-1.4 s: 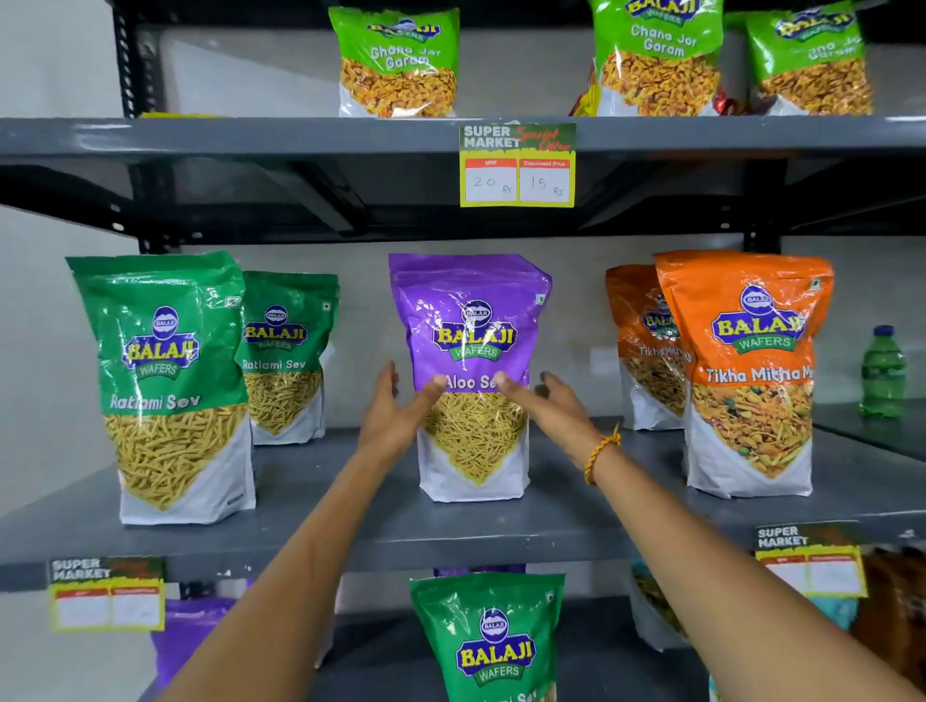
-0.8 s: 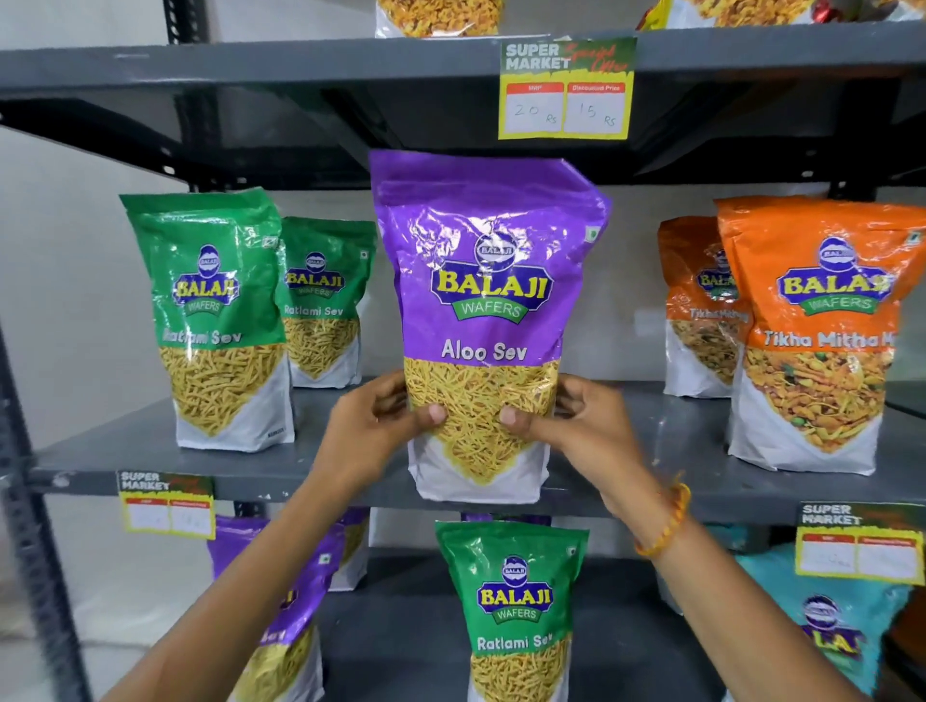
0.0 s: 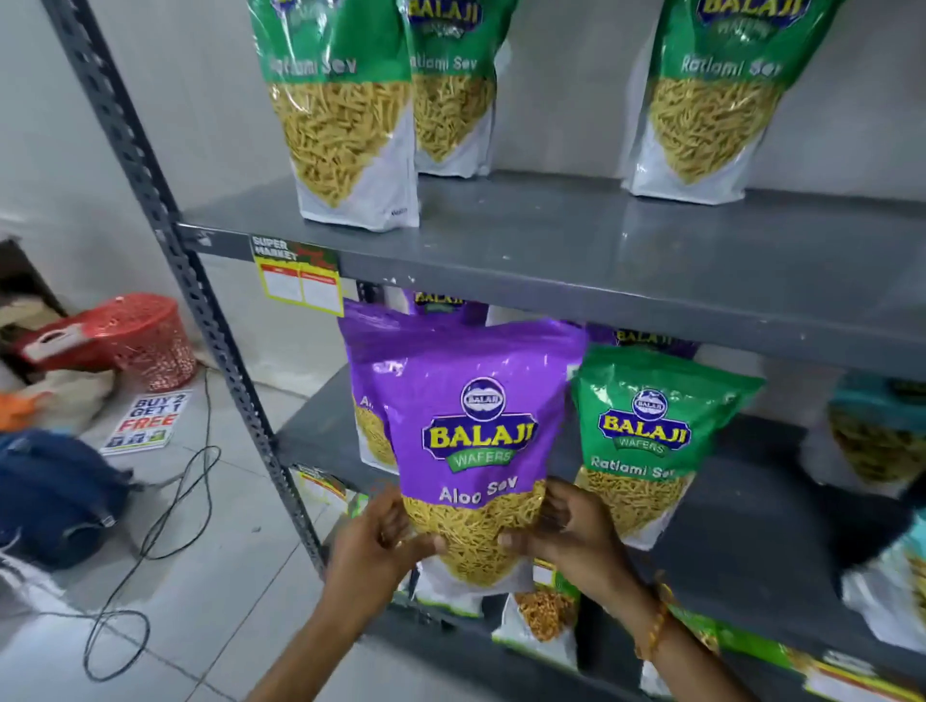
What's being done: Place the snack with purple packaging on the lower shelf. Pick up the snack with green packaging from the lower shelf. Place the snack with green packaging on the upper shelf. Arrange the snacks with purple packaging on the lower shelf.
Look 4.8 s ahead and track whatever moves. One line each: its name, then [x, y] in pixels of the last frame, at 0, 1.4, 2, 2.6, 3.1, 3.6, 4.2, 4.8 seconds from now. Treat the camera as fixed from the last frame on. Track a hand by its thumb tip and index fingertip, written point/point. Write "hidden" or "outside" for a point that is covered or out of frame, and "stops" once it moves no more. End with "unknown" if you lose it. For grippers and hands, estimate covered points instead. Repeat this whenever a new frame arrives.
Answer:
purple Aloo Sev snack pouch: [475, 470] [542, 359] stops
green Ratlami Sev snack pouch: [639, 452] [632, 454] [782, 502] outside [759, 61] [759, 63] [766, 63] [761, 106]
left hand: [449, 548]/[434, 501] [591, 509]/[585, 479] [712, 577]/[704, 523] [783, 214]/[778, 135] [671, 185]/[672, 158] [674, 230]/[663, 210] [681, 239]/[658, 227] [469, 454]/[456, 455]
right hand: [494, 550]/[504, 499] [634, 512]/[650, 487] [787, 598]/[819, 551] outside [760, 167]/[790, 146] [742, 216]/[758, 203] [754, 222]/[763, 218] [545, 470]/[556, 458]

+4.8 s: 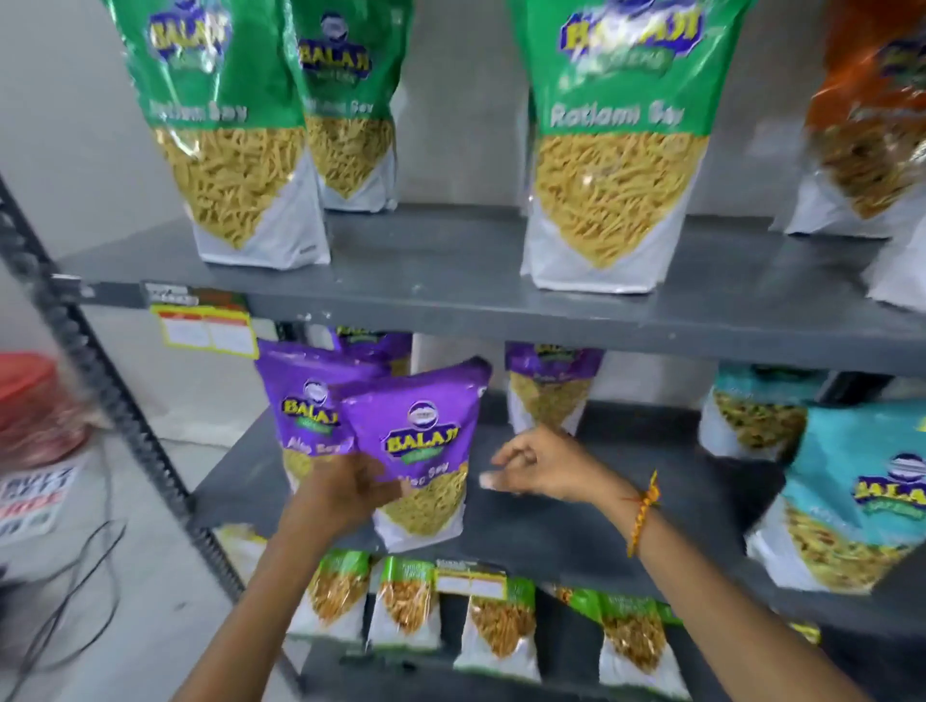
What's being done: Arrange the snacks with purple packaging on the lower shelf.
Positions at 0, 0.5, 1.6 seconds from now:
purple Aloo Sev snack pouch: [420, 463] [434, 468] [552, 463]
left hand: [404, 482]/[391, 485] [411, 521]/[393, 490] [534, 505]/[516, 477]
right hand: [478, 485]/[488, 472] [454, 505]/[454, 480] [565, 509]/[573, 490]

